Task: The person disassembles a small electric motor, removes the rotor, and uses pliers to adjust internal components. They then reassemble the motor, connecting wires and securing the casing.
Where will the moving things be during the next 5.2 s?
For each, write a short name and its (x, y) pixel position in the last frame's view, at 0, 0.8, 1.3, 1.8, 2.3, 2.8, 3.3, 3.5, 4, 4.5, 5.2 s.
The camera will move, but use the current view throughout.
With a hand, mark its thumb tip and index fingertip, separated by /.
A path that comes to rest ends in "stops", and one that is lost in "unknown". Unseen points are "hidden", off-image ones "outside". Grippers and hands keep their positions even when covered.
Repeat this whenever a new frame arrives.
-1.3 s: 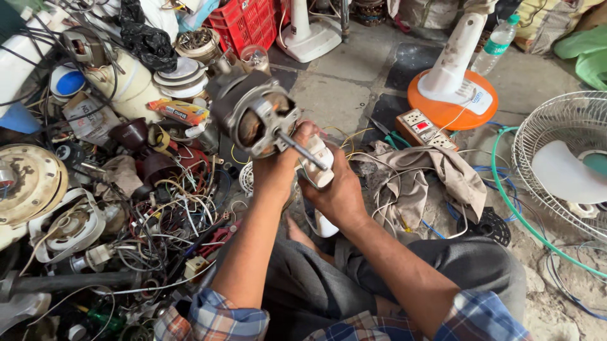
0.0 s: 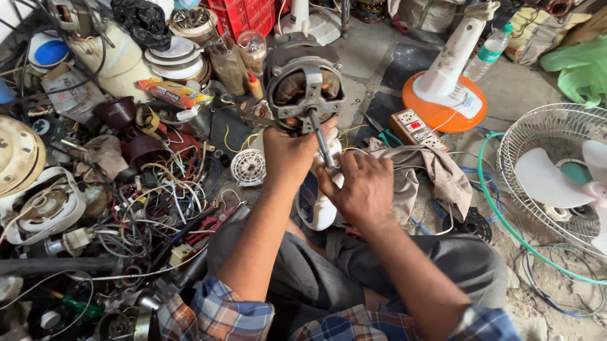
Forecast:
fan motor on white stand: (305, 90) (296, 87) (303, 90) (302, 102) (311, 103) (316, 92) (309, 89) (303, 88) (298, 89) (304, 92) (298, 86)
left hand: (331, 124)/(325, 118) (323, 117)/(315, 115) (326, 132)/(319, 114) (301, 143)/(256, 105) (254, 106)/(248, 90) (235, 98)/(234, 116) (236, 111)/(227, 99) (228, 94)/(223, 114) (228, 104)/(218, 94) (301, 53)/(277, 19) (292, 46)/(278, 24)
right hand: (320, 170)/(341, 169) (319, 168)/(338, 160) (364, 137)/(363, 133) (294, 51)/(299, 36) (310, 49)/(324, 54) (339, 39)/(329, 27) (330, 39)/(326, 28) (320, 38)/(321, 38) (311, 39)/(322, 50) (310, 36)/(316, 34) (297, 120)/(285, 116)

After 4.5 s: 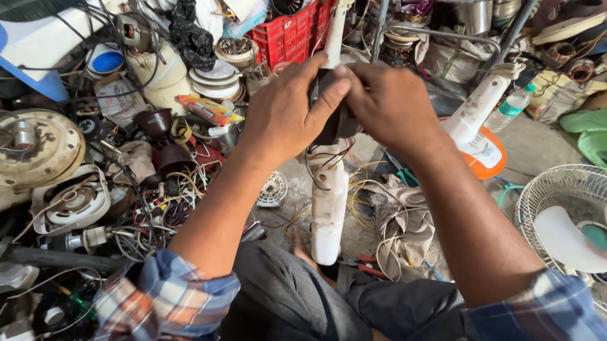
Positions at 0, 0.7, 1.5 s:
right hand: (346, 72)/(350, 72) (321, 144)/(310, 139) (363, 141)/(360, 140)

